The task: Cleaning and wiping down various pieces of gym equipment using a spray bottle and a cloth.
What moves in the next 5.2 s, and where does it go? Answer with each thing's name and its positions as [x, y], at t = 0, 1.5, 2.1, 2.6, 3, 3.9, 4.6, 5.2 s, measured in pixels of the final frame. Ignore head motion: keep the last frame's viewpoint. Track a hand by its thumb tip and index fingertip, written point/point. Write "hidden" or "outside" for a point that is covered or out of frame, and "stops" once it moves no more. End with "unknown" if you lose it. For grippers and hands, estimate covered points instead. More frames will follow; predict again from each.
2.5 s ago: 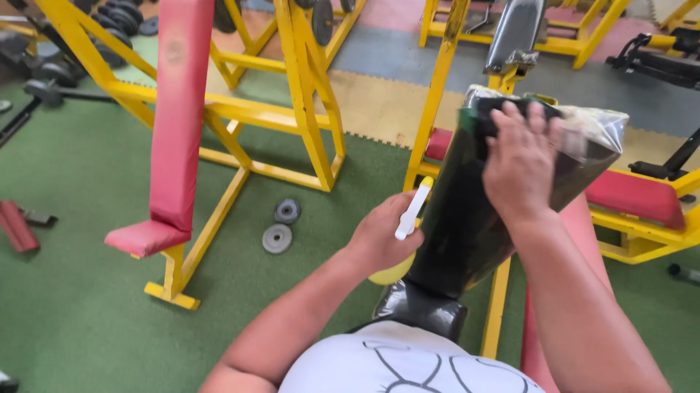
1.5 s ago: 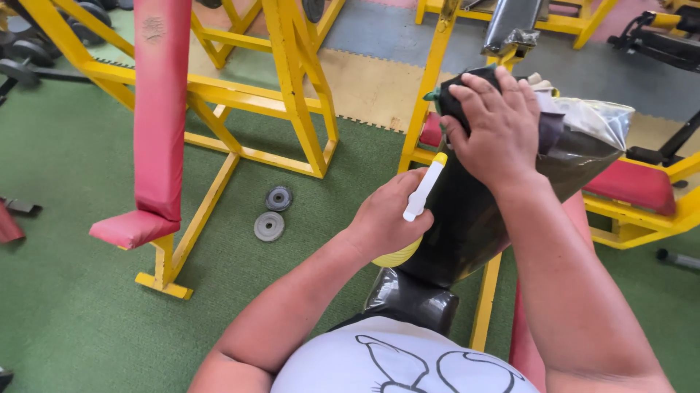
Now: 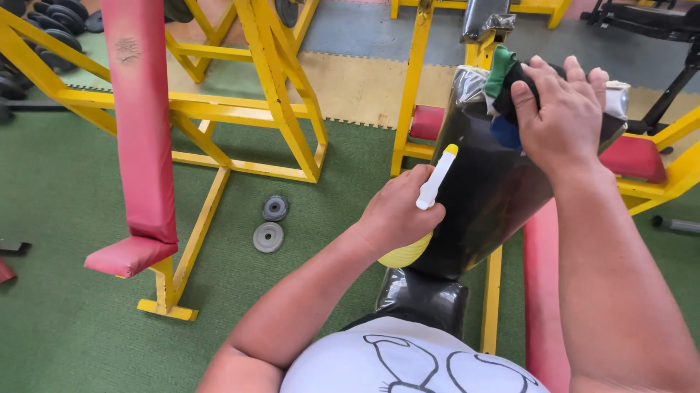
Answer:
yellow spray bottle with white trigger head: [425, 202] [411, 212] [421, 213] [438, 228] [437, 252] [329, 237] [356, 213] [401, 145]
dark multicolored patchwork cloth: [527, 96] [490, 147] [559, 104] [527, 178] [464, 262] [388, 239] [413, 215] [442, 144]
left hand: [437, 205]/[433, 174] [424, 216]/[424, 179] [435, 216]/[437, 175] [456, 233]/[456, 191] [452, 257]/[449, 218] [342, 241]/[346, 201] [367, 219]/[373, 183] [411, 147]/[416, 119]
right hand: [522, 88]/[530, 74] [462, 170]/[457, 138] [544, 107]/[583, 80] [503, 180]/[563, 162] [458, 266]/[482, 250] [401, 219]/[382, 226] [432, 198]/[415, 193] [462, 127]/[444, 125]

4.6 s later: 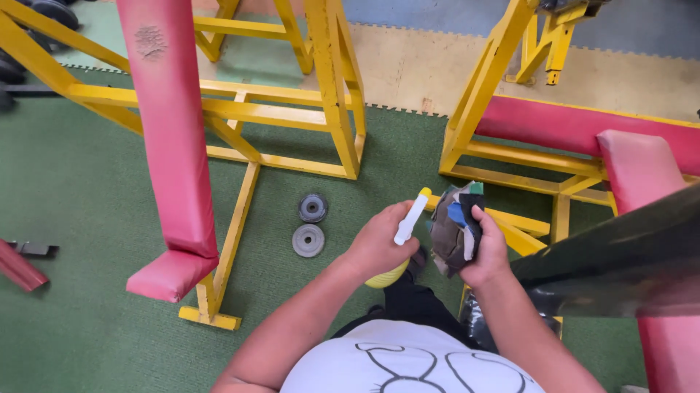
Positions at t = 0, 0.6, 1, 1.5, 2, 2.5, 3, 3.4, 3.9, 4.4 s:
yellow spray bottle with white trigger head: [401, 237] [438, 156] [453, 128] [453, 87] [388, 66] [331, 65] [323, 45] [322, 37] [320, 32] [331, 27]
dark multicolored patchwork cloth: [455, 229] [475, 148] [490, 122] [481, 83] [416, 63] [370, 50] outside outside outside outside
left hand: [415, 244]/[416, 203] [449, 159]/[451, 127] [461, 131]/[462, 104] [459, 88]/[458, 73] [394, 67]/[392, 46] [339, 64]/[335, 40] [333, 42]/[331, 16] [333, 33]/[330, 10] [330, 28]/[326, 4] [340, 22]/outside
right hand: [476, 211]/[454, 205] [497, 130]/[475, 128] [514, 104]/[493, 102] [501, 66]/[479, 64] [429, 44]/[413, 46] [383, 31]/[369, 30] outside outside outside outside

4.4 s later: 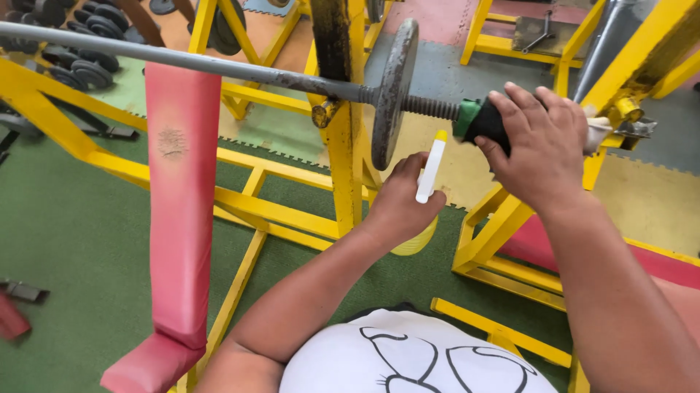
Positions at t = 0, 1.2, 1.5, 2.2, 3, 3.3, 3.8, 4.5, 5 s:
yellow spray bottle with white trigger head: [423, 194] [381, 227] [376, 230] [392, 223] [392, 213] [389, 210] [390, 204] stops
dark multicolored patchwork cloth: [505, 126] [431, 105] [447, 41] [459, 154] [469, 50] [473, 42] [424, 145] [416, 149] [426, 51]
left hand: [439, 193]/[429, 157] [399, 222]/[387, 181] [394, 223]/[383, 179] [406, 219]/[401, 177] [405, 206]/[393, 165] [407, 205]/[395, 165] [408, 194]/[392, 154] [406, 187]/[390, 147] [399, 191]/[391, 142]
right hand: [480, 141]/[497, 95] [419, 122]/[458, 68] [467, 38]/outside [460, 159]/[460, 148] [484, 41]/[480, 25] [501, 37]/[487, 4] [425, 149]/[431, 123] [417, 167]/[425, 139] [443, 26]/outside

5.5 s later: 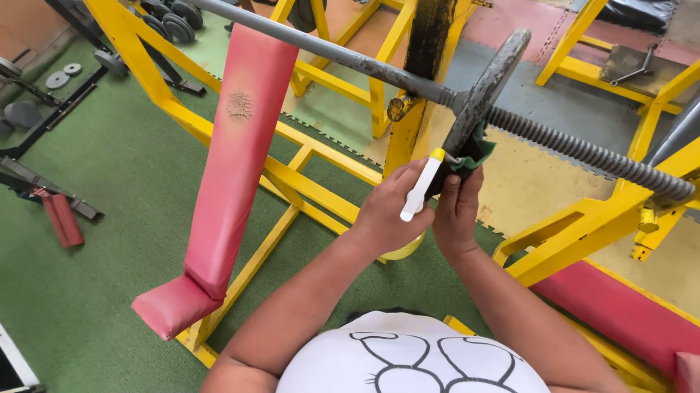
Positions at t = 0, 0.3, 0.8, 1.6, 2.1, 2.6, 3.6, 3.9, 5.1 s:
yellow spray bottle with white trigger head: [410, 211] [395, 214] [379, 237] [267, 363] outside outside outside outside hidden
dark multicolored patchwork cloth: [463, 158] [435, 210] [425, 145] [293, 294] outside outside outside outside outside
left hand: [428, 208]/[430, 157] [409, 208]/[405, 166] [392, 231]/[387, 191] [276, 359]/[251, 324] outside outside outside outside unknown
right hand: [451, 177]/[465, 151] [445, 200]/[442, 192] [432, 144]/[445, 130] [297, 264]/[282, 273] outside outside outside outside unknown

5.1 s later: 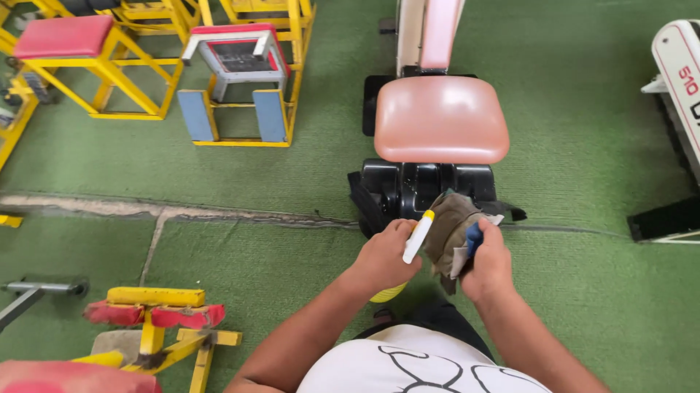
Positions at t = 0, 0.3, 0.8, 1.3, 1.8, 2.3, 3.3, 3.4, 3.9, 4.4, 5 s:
yellow spray bottle with white trigger head: [409, 254] [417, 203] [404, 154] [406, 125] [375, 102] [370, 66] [349, 7] outside outside [348, 0] [379, 2]
dark multicolored patchwork cloth: [456, 236] [478, 194] [493, 142] [460, 138] [418, 147] [415, 141] [382, 73] [379, 70] [434, 105] [391, 106] [439, 116]
left hand: [418, 257]/[416, 222] [425, 205]/[420, 191] [409, 156]/[399, 147] [408, 127]/[409, 110] [377, 103]/[391, 88] [377, 63]/[381, 55] [354, 8]/outside [349, 1]/outside outside [350, 6]/[369, 5] [380, 9]/[398, 9]
right hand: [485, 221]/[471, 220] [507, 178]/[493, 177] [517, 128]/[508, 129] [484, 123]/[475, 126] [445, 141]/[438, 143] [440, 136]/[435, 139] [402, 71]/[397, 71] [400, 68]/[396, 68] [421, 104]/[433, 107] [372, 95]/[392, 98] [431, 104]/[448, 110]

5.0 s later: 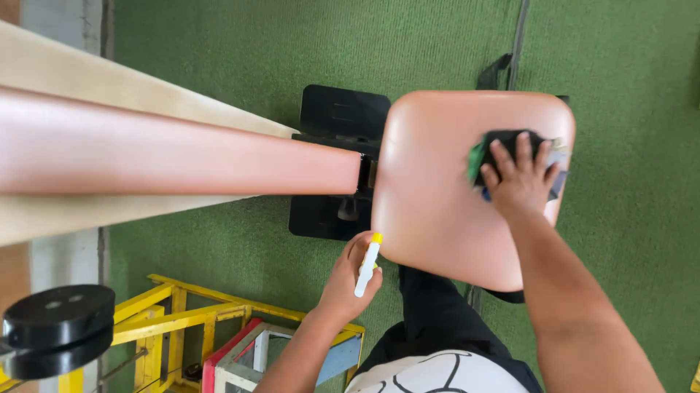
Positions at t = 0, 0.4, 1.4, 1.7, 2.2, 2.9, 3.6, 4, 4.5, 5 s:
yellow spray bottle with white trigger head: [365, 273] [357, 259] [361, 235] [366, 231] [367, 234] [352, 243] [383, 251] [393, 249] [374, 238] [338, 241]
dark multicolored patchwork cloth: [516, 162] [475, 138] [570, 94] [537, 139] [451, 232] [406, 168] [549, 152] [569, 128] [472, 243] [390, 154]
left hand: [377, 270]/[375, 236] [369, 255]/[362, 220] [372, 232]/[372, 200] [378, 231]/[376, 199] [379, 235]/[379, 199] [365, 243]/[362, 208] [393, 251]/[398, 217] [405, 250]/[408, 218] [385, 238]/[386, 205] [351, 241]/[348, 209]
right hand: [483, 170]/[494, 143] [442, 152]/[448, 125] [555, 86]/[573, 72] [506, 139]/[529, 117] [435, 255]/[419, 231] [382, 198]/[377, 177] [524, 157]/[546, 135] [562, 128]/[599, 107] [460, 271]/[442, 243] [366, 177]/[364, 156]

